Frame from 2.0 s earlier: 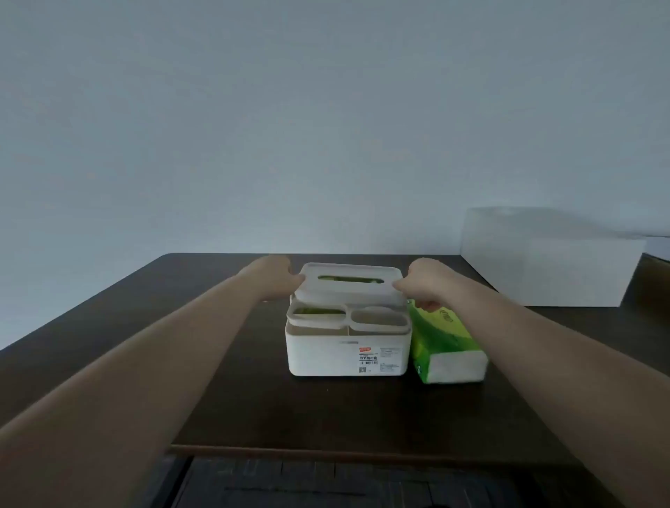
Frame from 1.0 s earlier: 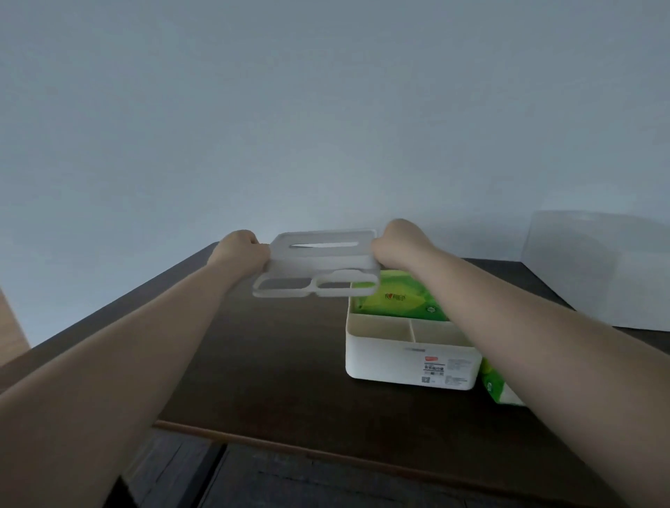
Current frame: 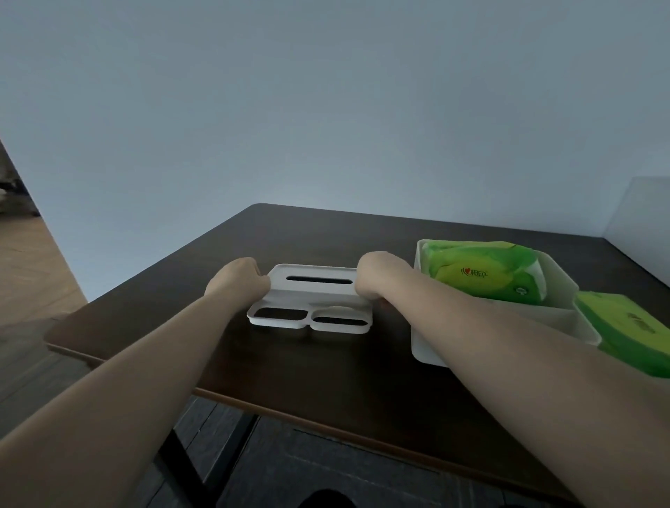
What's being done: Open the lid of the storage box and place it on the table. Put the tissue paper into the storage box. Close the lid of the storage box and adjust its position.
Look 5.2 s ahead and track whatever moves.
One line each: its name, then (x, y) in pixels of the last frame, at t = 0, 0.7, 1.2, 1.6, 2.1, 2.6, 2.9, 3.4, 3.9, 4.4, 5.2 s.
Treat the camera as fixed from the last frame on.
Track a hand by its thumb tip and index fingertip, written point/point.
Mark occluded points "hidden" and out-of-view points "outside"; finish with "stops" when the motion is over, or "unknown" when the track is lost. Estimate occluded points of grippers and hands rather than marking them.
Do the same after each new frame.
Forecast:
white slotted box lid: (313, 296) (331, 299) (331, 299) (331, 299) (331, 299) (331, 299) (331, 299) (331, 299) (331, 299) (323, 292) (417, 227)
crumpled green tissue pack: (484, 272) (484, 272) (484, 274) (514, 202) (457, 229) (460, 233) (462, 236) (465, 240) stops
full green tissue pack: (628, 330) (628, 330) outside outside (662, 293) (534, 234) (510, 266) (499, 277) (500, 269) stops
left hand: (259, 277)/(255, 283) (387, 231)/(373, 250) (451, 259)/(444, 246) (468, 185)/(466, 190) (415, 220)/(423, 217) (427, 251)/(427, 256) (402, 247)/(403, 256) (368, 247)/(368, 251) (302, 250)/(291, 249) (279, 281)/(274, 291) (345, 206)/(357, 215)
right hand: (375, 285)/(378, 297) (467, 224)/(473, 236) (594, 306)/(613, 297) (583, 329)/(599, 291) (601, 275)/(617, 226) (496, 241)/(474, 170) (480, 284)/(435, 227) (470, 291)/(438, 253) (414, 209)/(402, 214) (364, 285)/(367, 291) (490, 209)/(496, 218)

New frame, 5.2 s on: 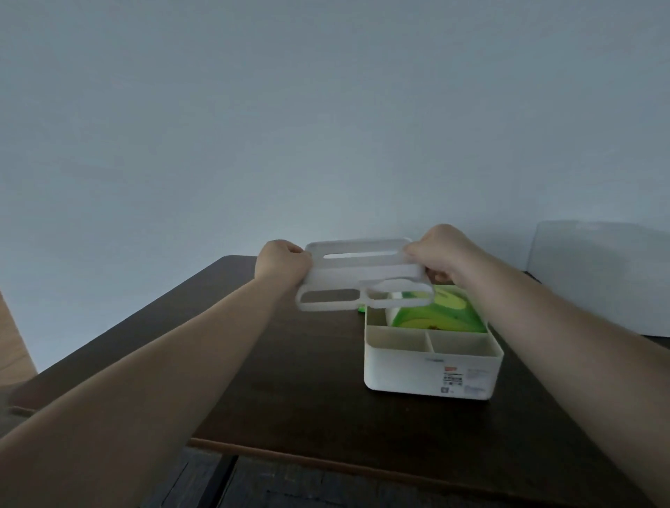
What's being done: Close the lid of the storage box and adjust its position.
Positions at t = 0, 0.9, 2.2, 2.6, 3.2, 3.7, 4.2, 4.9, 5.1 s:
white slotted box lid: (362, 272) (418, 315) (412, 318) (411, 317) (413, 313) (414, 314) (410, 311) (414, 310) (431, 305)
white storage box: (430, 349) (430, 349) (430, 349) (430, 349) (430, 349) (430, 349) (430, 358) (438, 354) (459, 345)
full green tissue pack: (438, 312) (438, 312) (438, 312) (438, 312) (438, 312) (438, 312) (430, 301) (439, 300) (457, 293)
left hand: (300, 258)/(311, 265) (370, 281)/(374, 289) (364, 289)/(377, 290) (367, 282)/(370, 298) (375, 289)/(375, 298) (389, 294)/(369, 305) (385, 296)/(368, 309) (410, 379)/(401, 338) (430, 371)/(418, 333)
right hand: (414, 256)/(418, 263) (490, 301)/(482, 313) (486, 302)/(476, 307) (486, 305)/(483, 313) (478, 297)/(480, 311) (482, 302)/(481, 318) (474, 298)/(480, 314) (477, 389)/(469, 343) (496, 374)/(490, 332)

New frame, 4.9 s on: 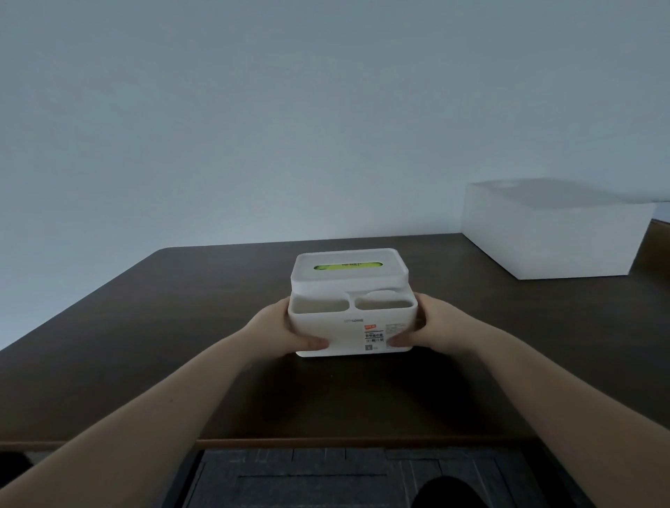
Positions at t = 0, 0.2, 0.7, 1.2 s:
white slotted box lid: (351, 281) (371, 272) (416, 240) (436, 218)
white storage box: (353, 318) (374, 308) (417, 269) (437, 241)
full green tissue pack: (349, 266) (368, 258) (413, 230) (432, 211)
left hand: (326, 346)/(320, 308) (349, 336)/(339, 301) (399, 283)/(388, 259) (418, 254)/(409, 230)
right hand: (389, 346)/(386, 304) (409, 330)/(407, 291) (448, 283)/(453, 255) (464, 253)/(473, 230)

